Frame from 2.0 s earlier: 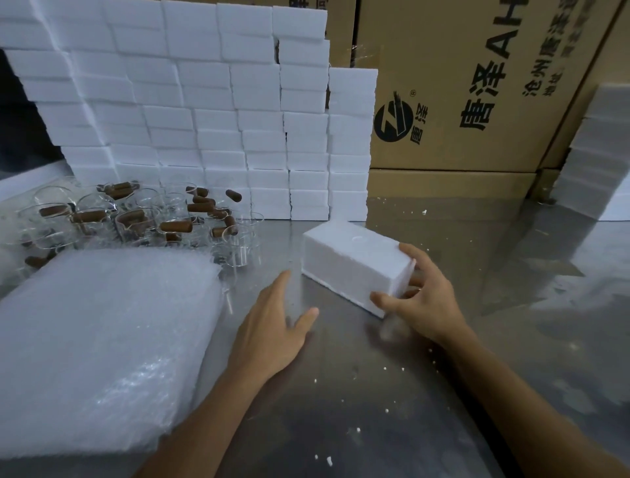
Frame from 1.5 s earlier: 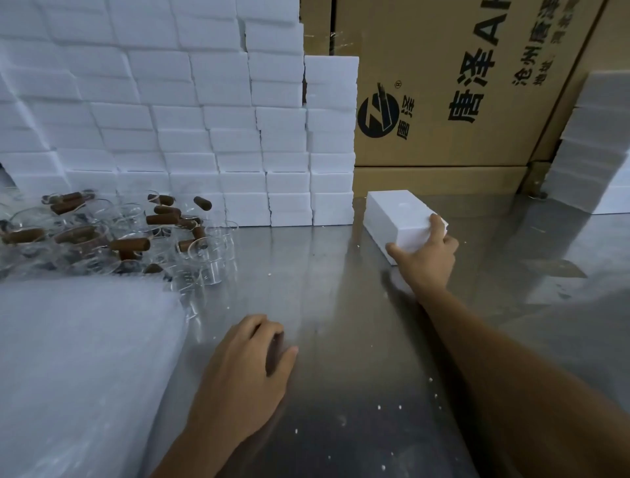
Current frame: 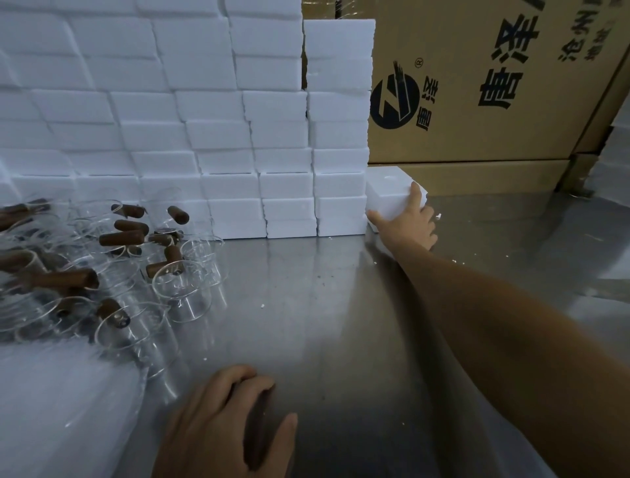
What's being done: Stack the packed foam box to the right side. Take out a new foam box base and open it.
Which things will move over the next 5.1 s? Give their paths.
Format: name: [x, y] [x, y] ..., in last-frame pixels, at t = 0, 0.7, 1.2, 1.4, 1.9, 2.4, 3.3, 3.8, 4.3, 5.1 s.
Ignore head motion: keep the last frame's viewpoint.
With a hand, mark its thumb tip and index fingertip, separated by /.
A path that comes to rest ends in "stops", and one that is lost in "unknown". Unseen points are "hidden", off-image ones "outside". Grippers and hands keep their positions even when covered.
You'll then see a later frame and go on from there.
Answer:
white foam lid: [339, 39] [339, 39] [346, 20] [346, 8] hidden hidden [296, 334] [219, 458] outside outside
white foam box base: [339, 75] [339, 75] [345, 58] [339, 50] hidden hidden [289, 352] [265, 430] outside outside
left hand: [298, 423]/[279, 396] [303, 432]/[292, 407] [289, 436]/[292, 406] [276, 420]/[286, 430] unknown
right hand: [368, 210]/[416, 185] [370, 160]/[391, 143] [345, 99]/[350, 89] [355, 88]/[351, 71] unknown

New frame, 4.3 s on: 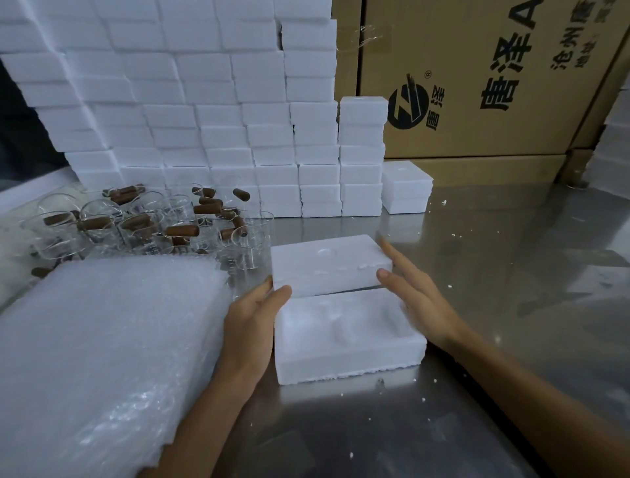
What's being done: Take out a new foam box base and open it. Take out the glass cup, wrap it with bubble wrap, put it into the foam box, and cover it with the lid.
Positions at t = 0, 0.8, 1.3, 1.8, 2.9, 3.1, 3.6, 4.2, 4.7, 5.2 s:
white foam lid: [330, 263] [324, 277] [325, 271] stops
glass cup with wooden handle: [230, 259] [230, 259] [230, 259] [234, 269] [321, 235] [316, 247] [294, 233] [322, 229] [332, 223] [323, 233]
bubble wrap sheet: [108, 355] [108, 355] [108, 355] [108, 355] [108, 355] [108, 355] [108, 355] [108, 355] [108, 355] [90, 341]
left hand: [288, 286]/[295, 279] [275, 286]/[277, 276] [286, 290]/[286, 287] [284, 287]/[281, 305] [299, 267]/[279, 239] [355, 272]/[317, 190] [314, 231]/[323, 223] [290, 208]/[309, 224] [257, 236]/[249, 252] [172, 271]/[163, 283]
right hand: [377, 272]/[379, 237] [367, 282]/[368, 272] [351, 282]/[347, 281] [244, 271]/[225, 264] [327, 201]/[340, 226] [311, 206]/[323, 233] [299, 200]/[307, 239] [325, 264]/[311, 198] [337, 265]/[324, 194] [329, 271]/[312, 211]

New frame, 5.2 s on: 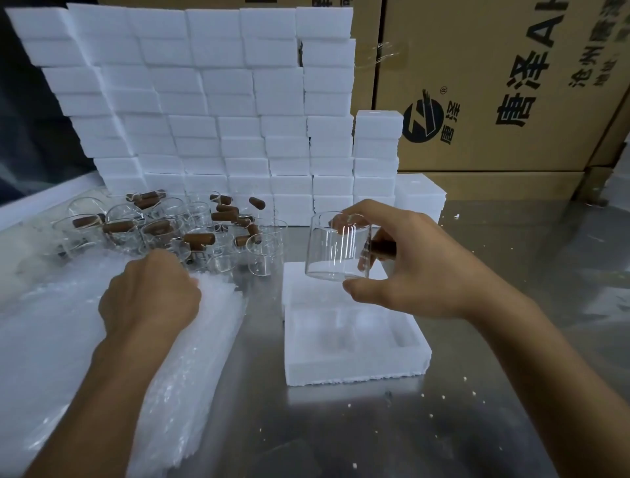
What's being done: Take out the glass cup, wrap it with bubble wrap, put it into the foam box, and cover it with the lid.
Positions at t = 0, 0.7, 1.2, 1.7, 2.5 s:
glass cup with wooden handle: [338, 246] [364, 208] [374, 205] [372, 187] [316, 266]
bubble wrap sheet: [113, 340] [235, 179] [288, 249] [309, 292] [330, 273]
left hand: [190, 276]/[182, 287] [273, 236]/[287, 239] [310, 261]/[307, 261] [304, 252]/[296, 279] [302, 284]/[307, 229]
right hand: [342, 284]/[328, 225] [357, 246]/[385, 217] [345, 246]/[393, 228] [365, 177]/[364, 206] [305, 264]/[340, 277]

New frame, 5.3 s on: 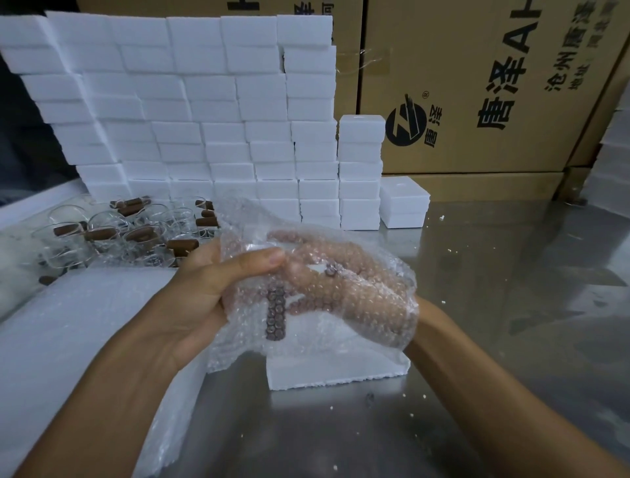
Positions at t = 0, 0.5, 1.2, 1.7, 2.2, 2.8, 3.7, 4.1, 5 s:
glass cup with wooden handle: [268, 268] [268, 262] [234, 265] [273, 262] [297, 269] [289, 272] [281, 279] [279, 279] [284, 279]
bubble wrap sheet: [310, 286] [311, 284] [266, 232] [286, 227] [303, 224] [292, 231] [281, 246] [275, 259] [281, 262]
left hand: [284, 269]/[279, 245] [285, 271]/[284, 245] [234, 229]/[235, 219] [266, 235]/[261, 226] [293, 237]/[290, 241] [289, 225]/[288, 225] [291, 252]/[284, 224] [300, 258]/[288, 219] [300, 248]/[286, 209]

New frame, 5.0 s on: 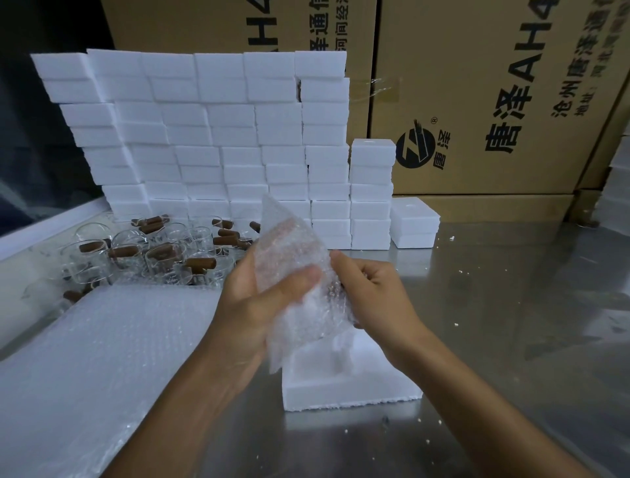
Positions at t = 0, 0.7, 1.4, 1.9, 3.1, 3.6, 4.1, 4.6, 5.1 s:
glass cup with wooden handle: [303, 301] [318, 294] [321, 325] [316, 292] [292, 306] [317, 297] [309, 279] [321, 307] [328, 317]
bubble wrap sheet: [300, 284] [320, 281] [321, 318] [320, 282] [292, 306] [326, 303] [316, 284] [325, 305] [330, 314]
left hand: [322, 272]/[306, 233] [335, 289]/[335, 257] [342, 318]/[295, 345] [348, 297]/[318, 278] [305, 269]/[311, 273] [309, 284]/[330, 276] [298, 271]/[316, 266] [305, 325]/[315, 265] [322, 360]/[327, 281]
right hand: [331, 249]/[360, 293] [353, 243]/[376, 283] [334, 251]/[361, 292] [342, 247]/[335, 253] [268, 341]/[289, 290] [323, 297]/[289, 290] [312, 264]/[303, 265] [327, 330]/[284, 282] [325, 360]/[311, 320]

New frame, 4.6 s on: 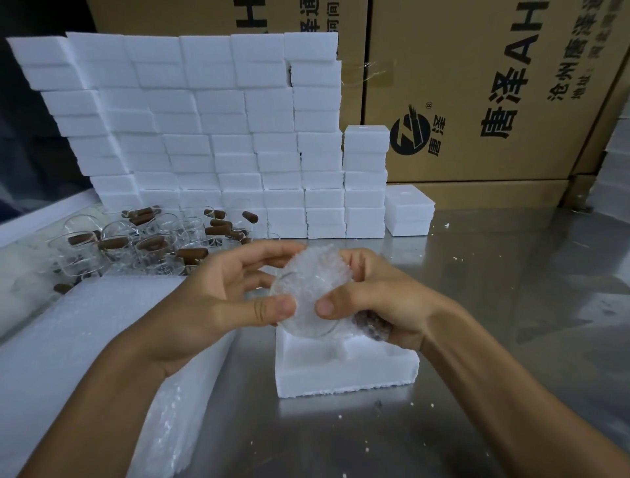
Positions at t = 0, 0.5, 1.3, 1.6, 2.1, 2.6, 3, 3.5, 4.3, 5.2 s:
glass cup with wooden handle: [311, 294] [318, 303] [299, 272] [304, 284] [293, 259] [298, 261] [314, 299] [314, 330] [315, 335] [302, 319]
bubble wrap sheet: [315, 292] [320, 300] [301, 272] [306, 284] [297, 256] [301, 259] [316, 297] [316, 330] [318, 334] [306, 319]
left hand: [294, 312]/[305, 252] [312, 346]/[317, 268] [281, 301]/[284, 240] [287, 308]/[298, 249] [293, 290]/[269, 239] [300, 297]/[280, 236] [323, 350]/[301, 270] [314, 358]/[313, 298] [327, 356]/[316, 298] [322, 307]/[291, 276]
right hand: [316, 316]/[274, 269] [316, 346]/[301, 307] [311, 304]/[308, 249] [324, 320]/[332, 284] [307, 284]/[316, 234] [320, 263]/[321, 242] [343, 271]/[336, 269] [344, 313]/[335, 309] [365, 340]/[359, 333] [345, 308]/[350, 300]

